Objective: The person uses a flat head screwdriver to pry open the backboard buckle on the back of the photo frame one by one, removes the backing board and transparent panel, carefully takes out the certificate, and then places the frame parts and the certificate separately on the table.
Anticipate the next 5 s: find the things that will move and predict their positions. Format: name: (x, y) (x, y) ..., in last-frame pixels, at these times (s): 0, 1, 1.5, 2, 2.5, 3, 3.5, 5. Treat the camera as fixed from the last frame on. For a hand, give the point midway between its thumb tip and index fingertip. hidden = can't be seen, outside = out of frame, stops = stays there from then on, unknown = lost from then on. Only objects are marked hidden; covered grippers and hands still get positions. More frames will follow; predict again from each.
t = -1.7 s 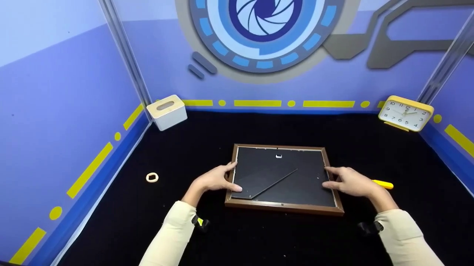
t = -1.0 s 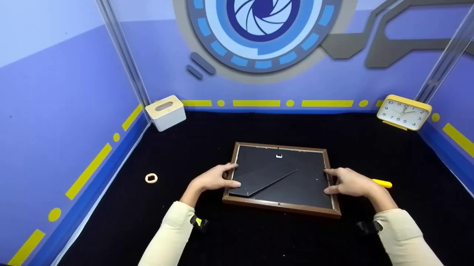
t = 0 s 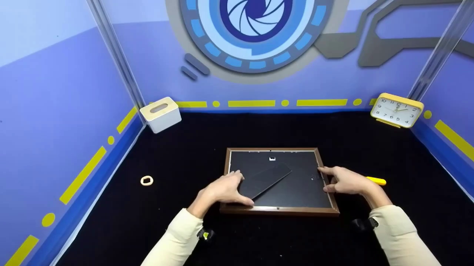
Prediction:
black backing board with stand: (276, 178) (278, 178) (278, 176) (278, 177) (277, 176) (278, 177) (282, 179) (341, 129)
left hand: (252, 193) (253, 187) (252, 187) (251, 187) (251, 186) (251, 187) (254, 188) (235, 174)
right hand: (323, 181) (321, 176) (317, 172) (311, 157) (310, 152) (308, 155) (313, 161) (379, 145)

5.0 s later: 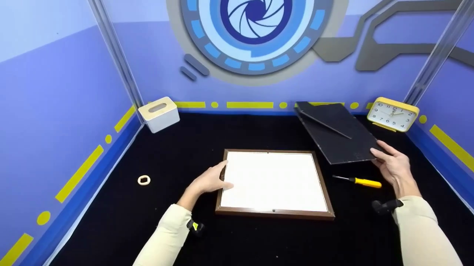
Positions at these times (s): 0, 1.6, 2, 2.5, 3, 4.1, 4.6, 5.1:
black backing board with stand: (338, 132) hidden (351, 144) stops

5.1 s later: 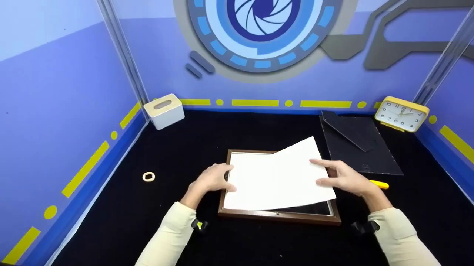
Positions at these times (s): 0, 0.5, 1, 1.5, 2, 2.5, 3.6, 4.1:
white paper certificate: (278, 180) (274, 177) (271, 173) (265, 168) (268, 133) (275, 148) (279, 179) (281, 181)
left hand: (238, 180) (271, 189) (280, 194) (274, 189) (267, 170) (259, 164) (238, 165) (236, 173)
right hand: (315, 174) (308, 167) (303, 163) (314, 152) (312, 156) (316, 156) (315, 172) (313, 175)

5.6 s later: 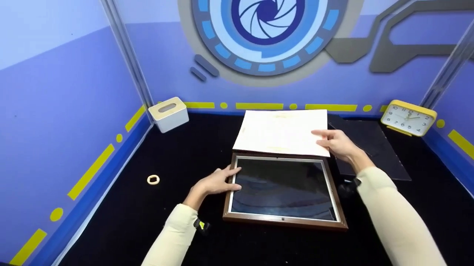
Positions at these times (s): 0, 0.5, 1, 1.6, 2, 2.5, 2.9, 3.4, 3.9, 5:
right hand: (316, 142) (309, 143) (298, 153) (299, 152) (294, 150) (293, 148) (293, 149) (298, 142) (317, 172) (322, 187)

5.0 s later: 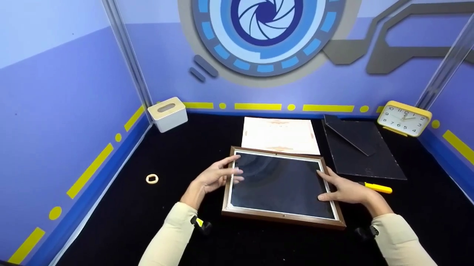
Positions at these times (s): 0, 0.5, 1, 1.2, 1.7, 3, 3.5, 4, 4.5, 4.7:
transparent panel: (280, 184) (280, 185) (279, 185) (279, 184) (281, 182) (286, 177) (292, 168) (284, 153) (254, 136) (238, 135)
left hand: (241, 167) (242, 168) (241, 171) (241, 171) (241, 171) (239, 167) (232, 171) (233, 170) (235, 168) (237, 171)
right hand: (320, 186) (320, 184) (322, 179) (321, 179) (323, 178) (327, 174) (333, 167) (324, 158) (290, 136) (269, 137)

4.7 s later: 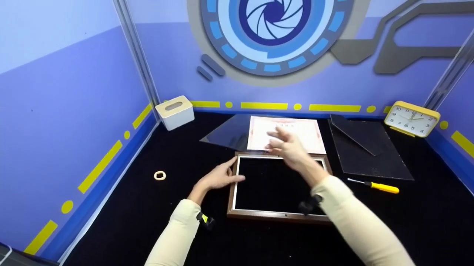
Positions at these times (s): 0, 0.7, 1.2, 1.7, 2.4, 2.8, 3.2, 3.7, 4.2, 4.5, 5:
transparent panel: (245, 134) (222, 137) (215, 136) (208, 142) (215, 138) (215, 140) (213, 140) (214, 139) (210, 142) stops
left hand: (244, 169) (242, 181) (243, 181) (245, 188) (246, 194) (246, 211) (241, 219) stops
right hand: (276, 136) (245, 142) (236, 142) (225, 154) (227, 155) (222, 157) (216, 160) (229, 153) (229, 166) (227, 169) (229, 172)

